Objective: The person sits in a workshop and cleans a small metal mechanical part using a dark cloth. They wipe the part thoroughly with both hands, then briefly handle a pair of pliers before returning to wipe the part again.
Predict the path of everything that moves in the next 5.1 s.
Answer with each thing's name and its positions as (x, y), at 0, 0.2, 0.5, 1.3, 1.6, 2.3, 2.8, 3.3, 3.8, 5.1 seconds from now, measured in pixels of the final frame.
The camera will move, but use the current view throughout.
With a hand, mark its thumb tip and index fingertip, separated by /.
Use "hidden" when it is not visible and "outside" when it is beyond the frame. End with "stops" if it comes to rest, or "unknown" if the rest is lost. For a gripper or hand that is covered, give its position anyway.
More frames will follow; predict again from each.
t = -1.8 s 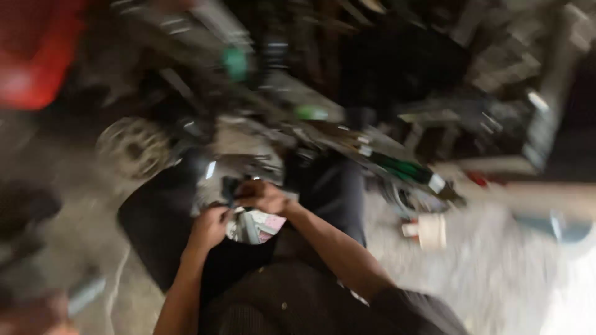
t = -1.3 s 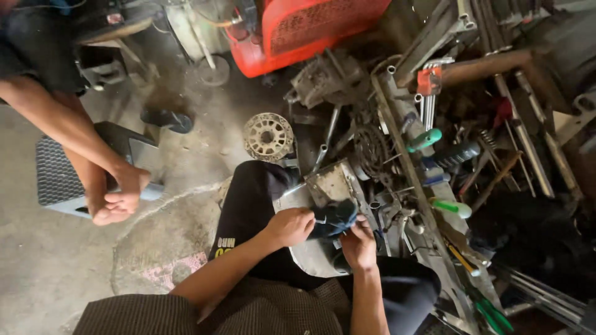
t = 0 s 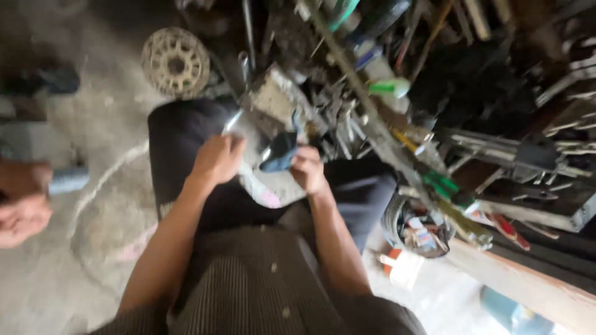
dark blue cloth: (280, 153) (271, 142) (267, 167) (265, 178) (277, 171) (282, 164) (285, 154) (293, 150) (283, 152) (279, 153)
thin metal needle part: (257, 153) (256, 152) (259, 152) (267, 151) (270, 151) (262, 174) (276, 165) (289, 157) (285, 160) (279, 161)
left hand: (243, 144)/(240, 149) (254, 155)/(248, 159) (261, 161)/(256, 164) (272, 140)/(263, 130) (277, 153)/(278, 146) (268, 146)/(266, 157) (284, 164)/(282, 176) (282, 169)/(280, 164) (281, 169)/(281, 164) (274, 162)/(275, 164)
right hand: (299, 160)/(291, 156) (276, 170)/(272, 161) (276, 160)/(271, 156) (276, 173)/(275, 168) (297, 159)/(293, 161) (298, 157)/(291, 150) (296, 153)/(290, 152) (311, 144)/(306, 144) (303, 146)/(292, 142) (294, 148)/(286, 149)

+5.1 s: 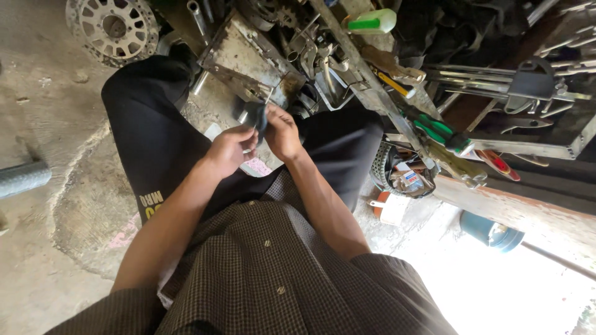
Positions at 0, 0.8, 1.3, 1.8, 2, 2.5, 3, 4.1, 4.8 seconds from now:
dark blue cloth: (254, 118) (253, 128) (249, 135) (247, 145) (244, 148) (245, 147) (243, 142) (239, 145) (255, 118)
thin metal needle part: (256, 128) (239, 118) (240, 125) (242, 131) (247, 130) (233, 127) (233, 121) (234, 116) (229, 109)
left hand: (250, 129)/(252, 131) (241, 122)/(242, 122) (240, 127)/(237, 127) (236, 122)/(237, 131) (241, 125)/(242, 125) (225, 116)/(225, 117) (229, 113)/(227, 112) (225, 104)/(225, 98) (221, 96)/(221, 89)
right hand: (270, 110)/(261, 112) (247, 131)/(246, 122) (239, 142)/(241, 134) (244, 141)/(244, 134) (247, 141)/(247, 135) (245, 140)/(246, 133) (245, 138)/(242, 133) (247, 134)/(243, 125) (266, 124)/(266, 117)

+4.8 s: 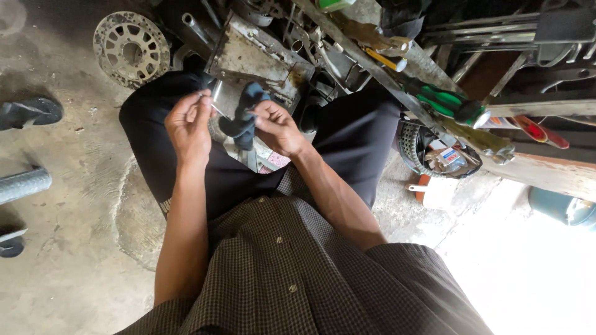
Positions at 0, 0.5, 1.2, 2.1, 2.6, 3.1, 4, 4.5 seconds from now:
dark blue cloth: (245, 115) (244, 137) (244, 137) (246, 147) (245, 137) (238, 137) (237, 121) (244, 139)
thin metal needle part: (218, 110) (237, 114) (232, 110) hidden hidden hidden hidden hidden
left hand: (208, 99)/(208, 92) (236, 102)/(237, 93) (230, 95)/(227, 83) (226, 91)/(224, 87) (230, 96)/(229, 94) (218, 97)/(215, 94) (215, 89)/(210, 86) (227, 92)/(222, 89)
right hand: (257, 120)/(256, 113) (245, 131)/(240, 124) (242, 136)/(235, 130) (241, 140)/(231, 137) (241, 132)/(233, 133) (238, 137)/(238, 134) (247, 128)/(236, 122) (241, 137)/(240, 125)

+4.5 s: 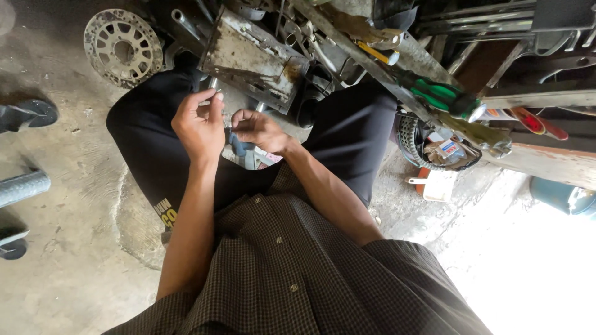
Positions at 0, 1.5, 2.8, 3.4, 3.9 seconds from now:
dark blue cloth: (239, 141) (249, 106) (252, 130) stops
left hand: (218, 96)/(213, 92) (244, 120)/(242, 112) (223, 121)/(222, 115) (229, 123)/(222, 120) (216, 127)/(220, 126)
right hand: (236, 139)/(234, 127) (252, 119)/(249, 113) (233, 132)/(236, 129) (235, 131)/(236, 124) (238, 138)/(234, 129)

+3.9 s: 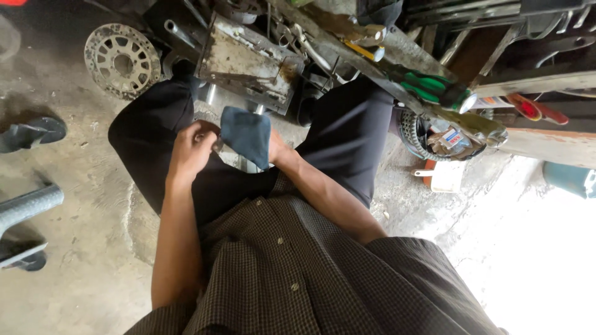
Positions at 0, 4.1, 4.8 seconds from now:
dark blue cloth: (246, 134) (266, 96) (273, 102)
left hand: (213, 135)/(216, 134) (223, 134)/(220, 132) (249, 115)/(244, 114)
right hand: (235, 144)/(231, 135) (264, 111)/(263, 95) (263, 112)/(258, 101)

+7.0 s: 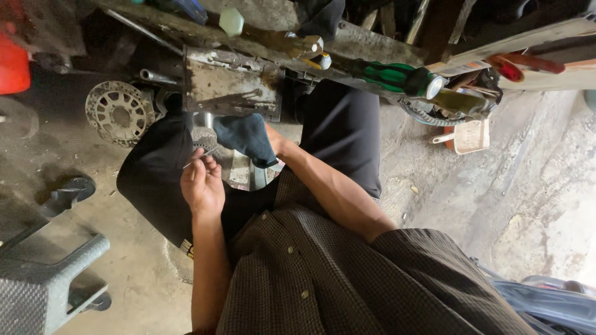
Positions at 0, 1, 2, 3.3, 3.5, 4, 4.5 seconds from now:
thin metal needle part: (207, 154) (201, 149) (221, 158) (225, 151) (230, 157) (214, 155) (226, 163)
left hand: (200, 163)/(201, 150) (188, 148)/(191, 145) (218, 166)/(219, 165) (226, 157)/(232, 159) (227, 160)/(234, 162) (215, 168)/(221, 168) (223, 168)/(229, 168)
right hand: (233, 144)/(224, 134) (243, 158)/(232, 144) (235, 143)/(229, 136) (233, 150)/(225, 141) (233, 144)/(221, 132) (229, 137)/(226, 130) (231, 144)/(229, 136)

